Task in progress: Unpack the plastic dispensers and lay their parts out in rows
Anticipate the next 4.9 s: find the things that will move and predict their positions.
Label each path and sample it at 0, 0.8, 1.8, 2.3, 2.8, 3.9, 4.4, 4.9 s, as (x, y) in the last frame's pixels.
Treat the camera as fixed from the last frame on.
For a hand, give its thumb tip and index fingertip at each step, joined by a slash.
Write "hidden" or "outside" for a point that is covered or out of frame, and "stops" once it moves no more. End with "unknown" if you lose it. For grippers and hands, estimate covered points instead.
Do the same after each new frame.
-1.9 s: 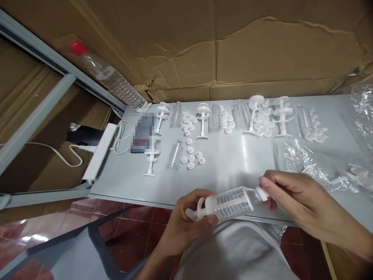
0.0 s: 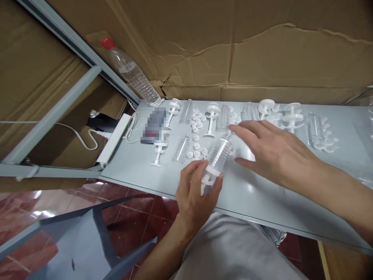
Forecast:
clear ribbed dispenser barrel: (220, 153) (229, 147) (233, 155) (237, 153) stops
white dispenser plunger: (210, 176) (192, 170) (218, 155) (218, 161) stops
clear plastic bag of nozzles: (307, 177) (307, 177) (307, 177) (307, 177) (307, 177) (307, 177) (325, 180) (322, 178)
left hand: (218, 174)/(209, 163) (192, 176)/(184, 166) (223, 150)/(214, 145) (242, 173)/(239, 163) (301, 185)/(285, 170) (277, 188)/(270, 188) (296, 195)/(306, 183) (286, 184)/(294, 176)
right hand: (238, 155)/(229, 140) (238, 142)/(226, 142) (246, 150)/(230, 146) (263, 154)/(243, 134) (359, 204)/(367, 187) (355, 204)/outside outside outside

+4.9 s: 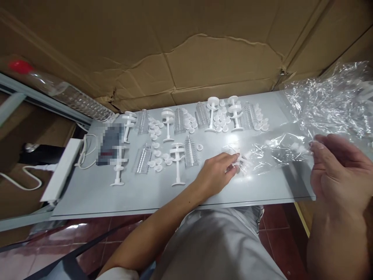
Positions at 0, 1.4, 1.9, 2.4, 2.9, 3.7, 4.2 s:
clear plastic bag of nozzles: (271, 152) (268, 154) (268, 157) (266, 158) stops
small white nozzle tip: (239, 160) (210, 143) stops
small white nozzle tip: hidden hidden (242, 168) (211, 155) (209, 152) hidden hidden
small white nozzle tip: hidden hidden hidden hidden (237, 165) (212, 144) (215, 146)
left hand: (236, 166)/(241, 157) (258, 177)/(253, 172) (248, 176)/(239, 166) (207, 156)/(208, 159) (234, 170)/(230, 173) (211, 146)/(215, 143) (214, 146)/(213, 144)
right hand: (309, 145)/(328, 137) (258, 167)/(261, 159) (255, 166)/(257, 158) (255, 165)/(257, 157) (256, 166)/(258, 159) (259, 166)/(261, 159) (263, 165)/(265, 159)

